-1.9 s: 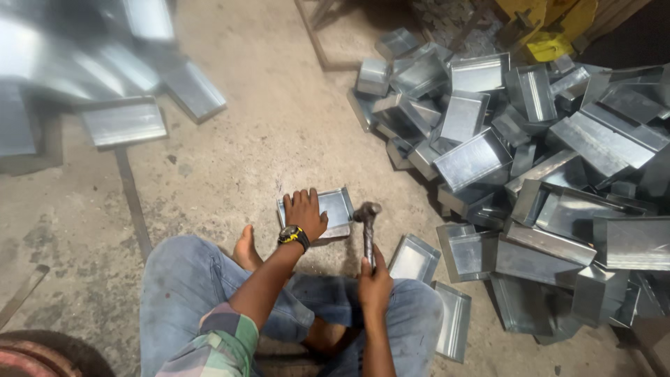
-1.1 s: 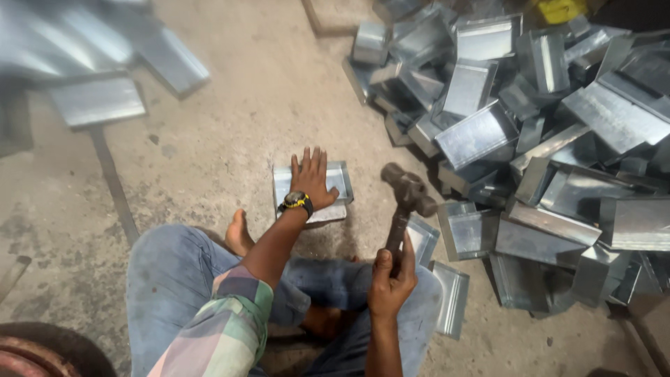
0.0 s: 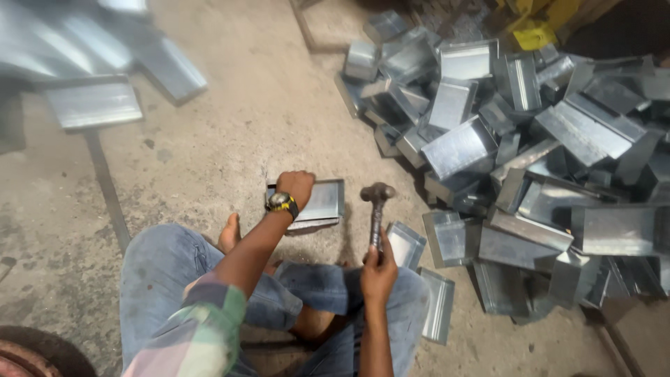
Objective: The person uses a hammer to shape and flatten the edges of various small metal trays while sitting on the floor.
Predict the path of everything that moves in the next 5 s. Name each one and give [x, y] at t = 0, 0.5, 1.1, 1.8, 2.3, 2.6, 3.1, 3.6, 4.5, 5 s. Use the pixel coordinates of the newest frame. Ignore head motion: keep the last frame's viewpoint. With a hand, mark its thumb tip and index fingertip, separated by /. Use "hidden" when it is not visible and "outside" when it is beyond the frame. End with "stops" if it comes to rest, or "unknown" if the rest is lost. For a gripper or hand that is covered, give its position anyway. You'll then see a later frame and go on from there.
ball-peen hammer: [377, 214] [379, 207] [367, 211] [357, 210] [310, 206] [368, 204] [380, 205] [379, 217] [342, 200] [379, 216]
small sheet-metal tray: [307, 202] [304, 201] [306, 199] [320, 191] [326, 189] [309, 200] [313, 204] [319, 197] [308, 220] [290, 202]
left hand: [308, 181]/[309, 183] [313, 207]/[313, 190] [310, 196]/[314, 187] [289, 206]/[278, 188] [294, 209]/[282, 187] [296, 193]/[299, 178] [309, 192]/[311, 183] [293, 202]/[290, 187] [297, 229]/[294, 235] [294, 200]/[281, 177]
right hand: [372, 247]/[383, 228] [369, 234]/[386, 213] [359, 242]/[373, 223] [341, 242]/[361, 219] [312, 241]/[321, 216] [357, 248]/[377, 221] [375, 246]/[389, 222] [372, 254]/[386, 230] [336, 239]/[348, 216] [367, 247]/[380, 229]

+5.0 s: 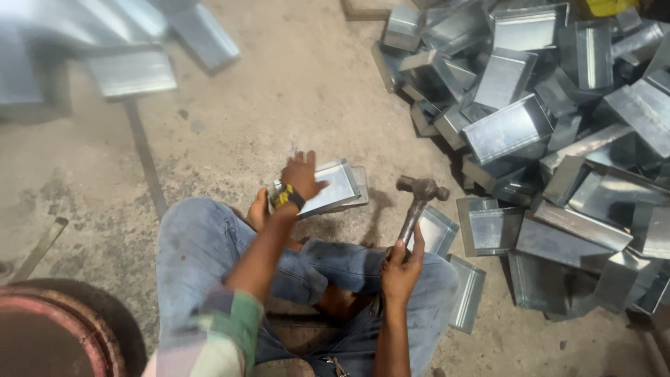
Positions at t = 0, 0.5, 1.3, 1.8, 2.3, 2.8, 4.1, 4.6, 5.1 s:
ball-peen hammer: [415, 213] [405, 208] [388, 189] [423, 215] [429, 226] [369, 210] [422, 231] [382, 224] [362, 202]
small sheet-metal tray: [320, 187] [332, 196] [329, 184] [340, 181] [350, 173] [354, 161] [344, 173] [347, 164] [355, 173]
left hand: [325, 185]/[313, 161] [321, 200]/[314, 165] [320, 183]/[315, 151] [325, 171]/[319, 147] [335, 166]/[329, 142] [338, 164]/[336, 139] [329, 142]/[325, 142] [333, 134]/[325, 122] [341, 146]/[333, 129]
right hand: [399, 244]/[414, 226] [392, 249]/[409, 229] [374, 217]/[386, 204] [398, 246]/[421, 228] [401, 265]/[423, 247] [365, 249]/[376, 229] [394, 265]/[421, 248] [369, 259]/[388, 238] [352, 229]/[368, 207]

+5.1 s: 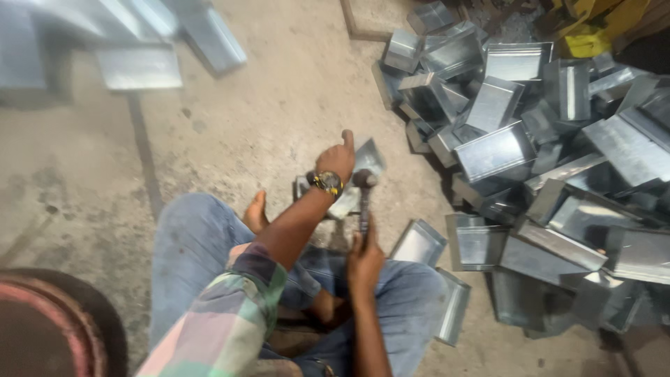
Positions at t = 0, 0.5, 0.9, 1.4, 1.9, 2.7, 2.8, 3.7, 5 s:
ball-peen hammer: [364, 202] [436, 216] [455, 222] [370, 199] [499, 227] [400, 204] [407, 210] [409, 222] [388, 216]
small sheet-metal tray: [354, 178] [331, 185] [342, 192] [332, 188] [351, 185] [347, 185] [345, 189] [335, 192] [335, 189]
left hand: [342, 151]/[335, 134] [319, 159]/[316, 140] [330, 160]/[328, 134] [328, 162]/[328, 137] [324, 181]/[336, 158] [324, 180]/[332, 161] [326, 176]/[325, 170] [344, 196]/[349, 182] [303, 188]/[290, 165]
right hand: [354, 227]/[369, 207] [402, 227]/[416, 214] [428, 245]/[449, 232] [371, 225]/[387, 211] [457, 261]/[499, 245] [391, 243]/[408, 223] [395, 248]/[411, 230] [397, 254]/[414, 238] [378, 248]/[393, 231]

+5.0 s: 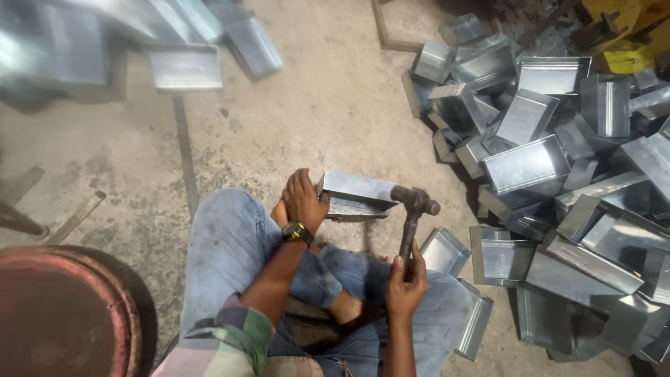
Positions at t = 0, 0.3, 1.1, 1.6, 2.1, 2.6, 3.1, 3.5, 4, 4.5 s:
ball-peen hammer: [410, 224] [388, 213] [367, 205] [418, 222] [421, 213] [402, 195] [383, 210] [399, 215] [402, 218] [408, 242]
small sheet-metal tray: [358, 195] [372, 191] [380, 189] [352, 188] [364, 190] [353, 184] [330, 194] [331, 194] [331, 195] [334, 213]
left hand: [326, 193]/[315, 170] [333, 191]/[330, 172] [336, 197]/[333, 179] [335, 180]/[338, 154] [336, 197]/[333, 177] [337, 183]/[341, 167] [341, 189]/[343, 183] [339, 192]/[342, 186] [337, 208]/[345, 177] [327, 204]/[322, 206]
right hand: [399, 255]/[415, 239] [375, 243]/[391, 227] [367, 244]/[377, 228] [401, 252]/[417, 240] [405, 257]/[424, 237] [396, 236]/[411, 215] [387, 241]/[398, 225] [392, 248]/[403, 231] [393, 245]/[405, 230] [399, 256]/[411, 247]

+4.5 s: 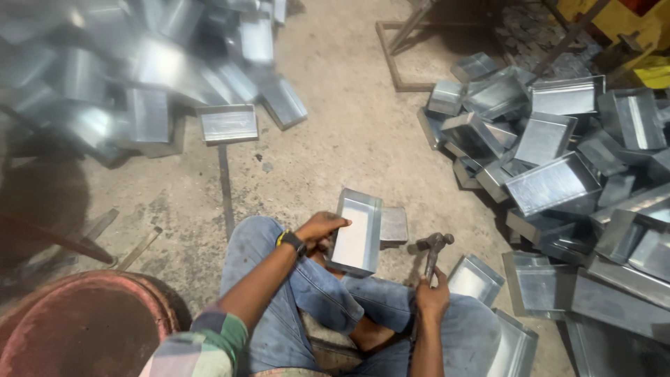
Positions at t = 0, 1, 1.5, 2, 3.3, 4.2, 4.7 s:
ball-peen hammer: [431, 261] [432, 262] [445, 245] [453, 267] [448, 239] [438, 225] [451, 232]
small sheet-metal tray: [472, 284] [472, 284] [472, 284] [431, 221] [381, 214] [378, 223] [383, 209]
left hand: [349, 224]/[345, 227] [353, 194]/[352, 192] [461, 292]/[463, 287] [442, 247]/[440, 243] [382, 220]/[376, 189] [374, 207]/[373, 202] [396, 218]/[384, 184]
right hand: [423, 275]/[435, 267] [422, 276]/[435, 270] [432, 271]/[456, 263] [439, 280]/[441, 280] [434, 262]/[451, 250] [431, 250]/[441, 240] [439, 259]/[453, 245]

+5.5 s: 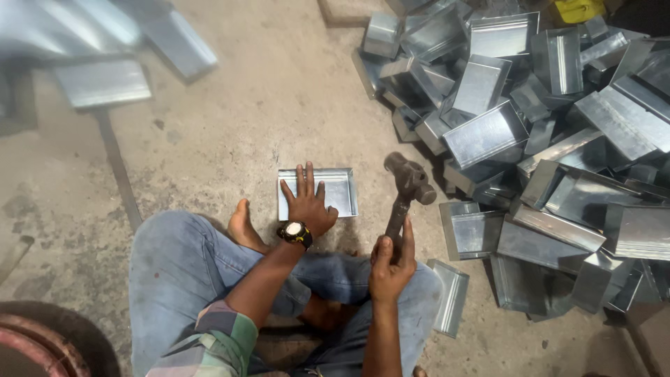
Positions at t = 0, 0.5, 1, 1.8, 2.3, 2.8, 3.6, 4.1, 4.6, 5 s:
ball-peen hammer: [401, 207] [406, 210] [371, 201] [528, 257] [435, 211] [385, 220] [350, 210] [328, 206] [320, 213] [311, 209]
small sheet-metal tray: [317, 194] [314, 196] [314, 196] [311, 191] [311, 188] [309, 191] [328, 189] stops
left hand: [329, 208]/[318, 180] [328, 211]/[317, 183] [327, 205]/[312, 180] [319, 195]/[316, 177] [315, 195]/[316, 178] [316, 194]/[316, 177] [287, 193]/[283, 181] [290, 197]/[282, 176] stops
right hand: [384, 240]/[403, 221] [387, 245]/[410, 223] [367, 228]/[378, 211] [451, 255]/[487, 236] [408, 245]/[426, 226] [371, 243]/[384, 224] [338, 237]/[354, 216] [323, 237]/[337, 215] [315, 241]/[330, 217] [312, 237]/[323, 211]

